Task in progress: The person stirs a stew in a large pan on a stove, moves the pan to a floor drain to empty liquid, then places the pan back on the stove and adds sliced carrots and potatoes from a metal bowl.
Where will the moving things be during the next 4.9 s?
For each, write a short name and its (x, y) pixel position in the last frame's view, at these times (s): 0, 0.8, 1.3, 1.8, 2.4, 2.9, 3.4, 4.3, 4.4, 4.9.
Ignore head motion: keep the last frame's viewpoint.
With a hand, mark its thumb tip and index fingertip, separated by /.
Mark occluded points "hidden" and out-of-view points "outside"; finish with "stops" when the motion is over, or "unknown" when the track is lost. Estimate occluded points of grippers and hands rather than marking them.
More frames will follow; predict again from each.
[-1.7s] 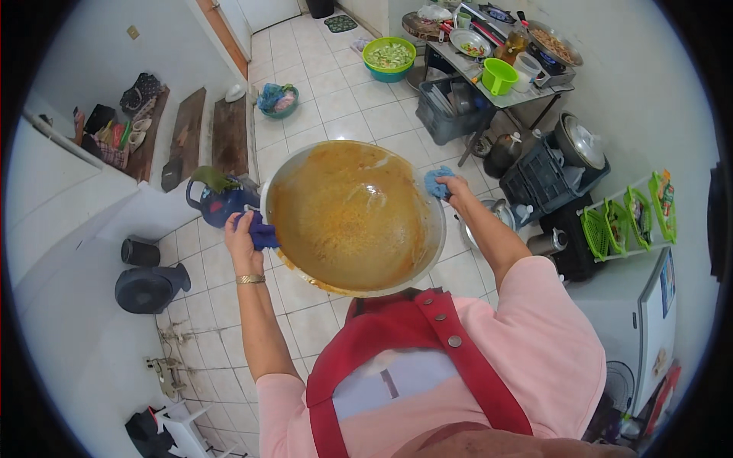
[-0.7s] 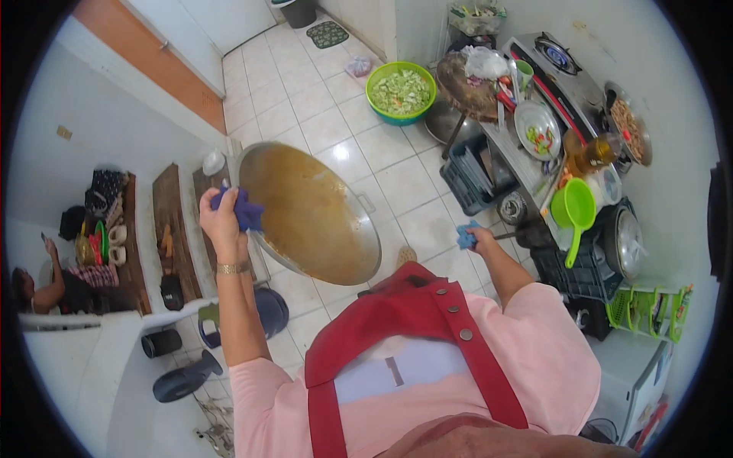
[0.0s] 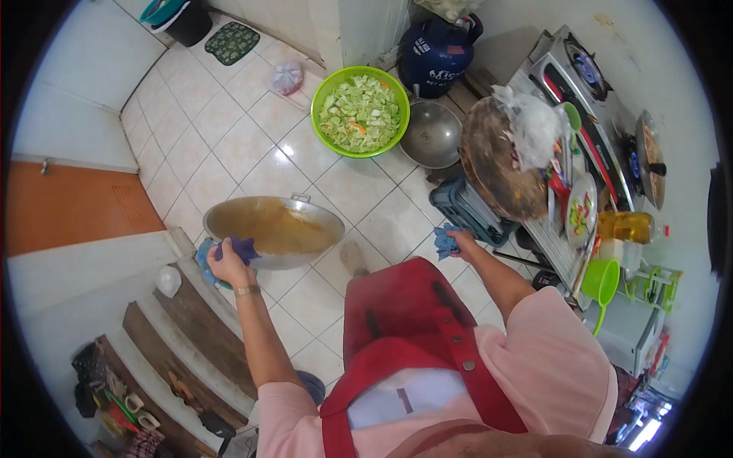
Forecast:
sauce-stained two-handled wok: (275, 230) (285, 166) (286, 158) (287, 148) stops
dark purple cloth: (240, 250) (264, 227) (278, 225) (304, 218) (328, 296) (308, 296) (308, 212) (559, 13) (558, 27) (535, 50)
light blue cloth: (446, 240) (416, 178) (421, 165) (455, 139) (440, 147) (405, 208) (527, 157) (614, 114) (609, 110) (618, 139)
clean steel wok with long handle: (431, 134) (431, 134) (431, 135) (434, 123) (403, 153) (357, 208) (488, 94) (608, 67) (606, 64) (625, 61)
left hand: (226, 239)/(218, 245) (256, 217)/(254, 218) (270, 216)/(269, 217) (296, 209)/(296, 210) (321, 286)/(315, 287) (299, 286)/(299, 283) (289, 200)/(310, 188) (569, 1)/outside (570, 14)/(562, 8) (551, 39)/(545, 30)
right hand: (447, 231)/(448, 231) (424, 171)/(419, 173) (429, 160)/(423, 158) (454, 134)/(464, 140) (431, 151)/(445, 146) (401, 204)/(413, 196) (526, 157)/(536, 133) (620, 108)/(620, 111) (618, 105)/(618, 108) (626, 134)/(621, 132)

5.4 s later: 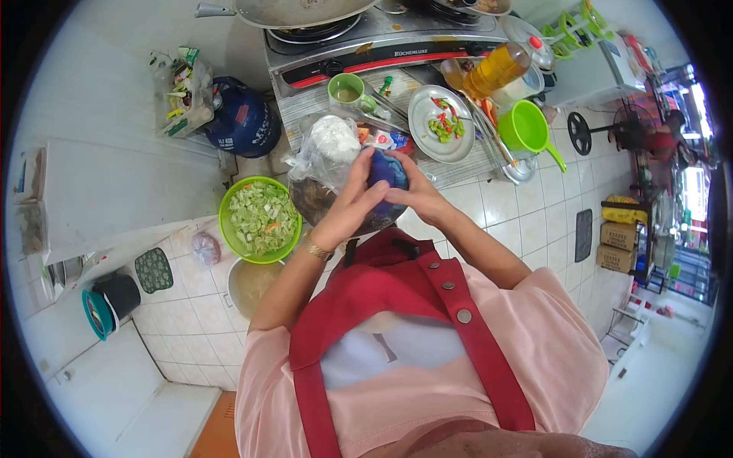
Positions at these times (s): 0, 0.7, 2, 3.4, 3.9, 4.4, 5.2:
dark purple cloth: (386, 172) (384, 89) (387, 103) stops
light blue cloth: (395, 164) (403, 81) (404, 89) stops
long metal spatula: (478, 114) (478, 114) (471, 108) outside (419, 45) (428, 43) (293, 277)
left hand: (381, 185)/(372, 152) (270, 245)/(266, 232) (302, 267)/(300, 263) (312, 304)/(310, 297) (301, 294)/(303, 293) (343, 308)/(342, 305) (349, 320)/(343, 318)
right hand: (383, 194)/(388, 153) (387, 99)/(406, 71) (512, 165)/(513, 157) (469, 16)/outside (475, 90)/(467, 74) (474, 73)/(466, 69) (348, 263)/(343, 254)

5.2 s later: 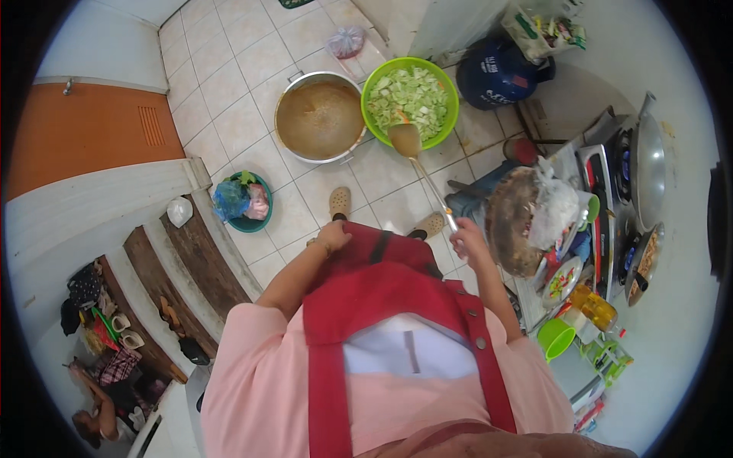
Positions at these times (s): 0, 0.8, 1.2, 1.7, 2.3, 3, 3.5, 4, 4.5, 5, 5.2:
sauce-stained two-handled wok: (321, 117) (321, 117) (316, 108) (281, 59) (277, 17) stops
long metal spatula: (425, 177) (351, 169) (346, 158) (291, 95) (313, 59) (431, 153) (569, 290) (567, 276) (566, 269) (568, 278) (568, 278)
left hand: (348, 235)/(343, 225) (320, 239)/(297, 223) (292, 219)/(275, 207) (270, 203)/(257, 195) (265, 200)/(253, 188) (292, 192)/(289, 183) (380, 192)/(378, 187) (392, 160)/(395, 155) (430, 231)/(432, 224) (545, 215)/(572, 207) (547, 202)/(564, 195)
right hand: (451, 235)/(452, 225) (359, 180)/(359, 181) (348, 167)/(348, 168) (292, 101)/(293, 99) (310, 70)/(312, 72) (432, 226)/(432, 215) (530, 312)/(535, 308) (543, 317)/(548, 311) (547, 310)/(556, 307) (560, 313)/(568, 308) (555, 311)/(563, 305)

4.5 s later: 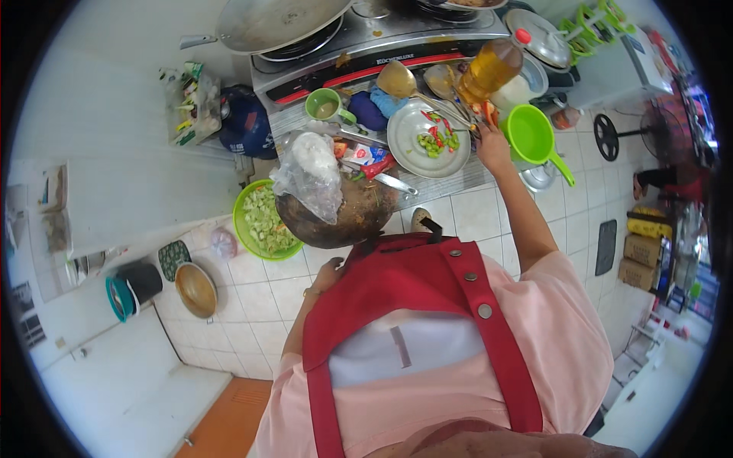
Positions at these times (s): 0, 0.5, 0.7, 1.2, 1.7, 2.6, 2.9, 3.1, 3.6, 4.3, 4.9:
clear plastic bag with white contents: (310, 172) (309, 160) (312, 153) (322, 152) (312, 180) stops
left hand: (344, 271)/(343, 264) (314, 184)/(300, 155) (306, 174)/(300, 150) (324, 176)/(321, 156) (413, 199)/(423, 173) (568, 262)/(576, 259) (611, 243)/(615, 240) (619, 240)/(621, 237) (572, 205)/(569, 198) (551, 217)/(543, 211) (530, 237)/(521, 234)
right hand: (480, 140)/(481, 124) (469, 144)/(463, 131) (462, 153)/(455, 140) (445, 180)/(441, 172) (489, 247)/(488, 240) (567, 286)/(568, 281) (564, 295)/(565, 293) (531, 310)/(528, 310) (582, 295)/(581, 293) (598, 245)/(596, 242) (605, 208)/(601, 205)

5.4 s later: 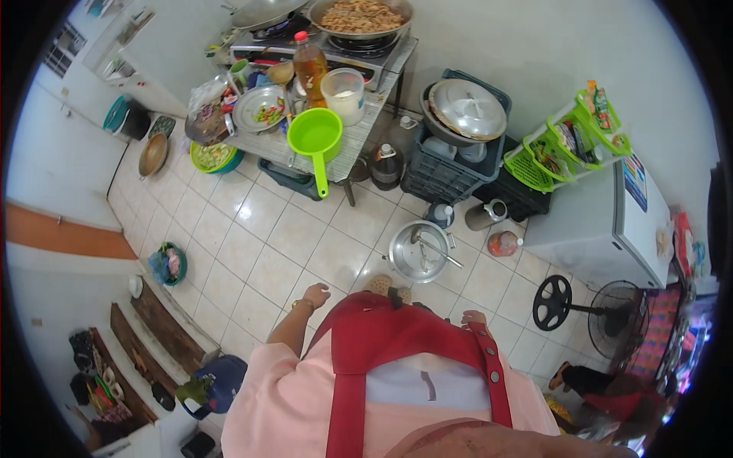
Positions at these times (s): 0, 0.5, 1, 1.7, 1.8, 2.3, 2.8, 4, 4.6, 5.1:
plastic bottle of cooking oil: (310, 70) (310, 70) (310, 70) (306, 73) (309, 73) (283, 55) (249, 39) (258, 44) (259, 49) (290, 53)
red bottle cap: (301, 37) (301, 37) (301, 37) (307, 41) (310, 41) (277, 31) outside (259, 48) (272, 46) (299, 21)
left hand: (329, 294)/(327, 290) (303, 305)/(302, 298) (237, 306)/(239, 301) (218, 201)/(219, 194) (220, 184)/(221, 176) (264, 102)/(271, 69) (249, 66)/(254, 40) (252, 39)/(264, 38) (256, 50)/(264, 45) (290, 71)/(285, 47)
right hand: (464, 319)/(463, 313) (450, 292)/(450, 285) (375, 227)/(376, 221) (299, 47)/(315, 43) (306, 45)/(318, 43) (281, 33)/(288, 33) (230, 3)/(240, 2) (268, 56)/(275, 57) (280, 61)/(290, 55) (313, 18)/(318, 24)

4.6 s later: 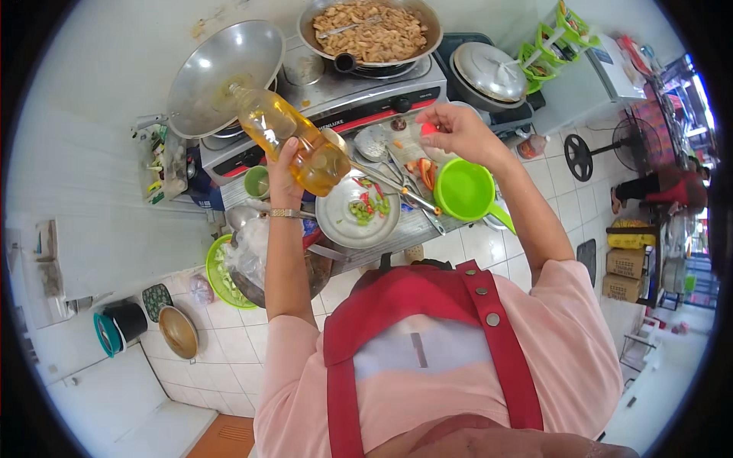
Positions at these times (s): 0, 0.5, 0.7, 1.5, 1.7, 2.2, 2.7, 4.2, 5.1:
plastic bottle of cooking oil: (292, 140) (363, 120) (382, 117) (410, 126) (408, 128) (415, 122) (415, 128) (405, 142) (405, 142)
red bottle cap: (428, 129) (398, 70) (410, 70) (440, 82) (430, 97) (429, 91) (432, 92) (356, 231) hidden
left hand: (299, 143)/(289, 129) (396, 143)/(351, 114) (417, 143)/(365, 113) (432, 146)/(391, 110) (434, 149)/(392, 112) (427, 155)/(385, 119) (416, 256)/(409, 234) (307, 389)/(305, 385) (105, 341)/(110, 334)
right hand: (425, 143)/(420, 126) (397, 54)/(392, 61) (411, 57)/(403, 68) (437, 84)/(434, 76) (435, 111)/(428, 98) (418, 103)/(438, 85) (425, 97)/(442, 83) (279, 339)/(269, 327) (210, 310)/(209, 303)

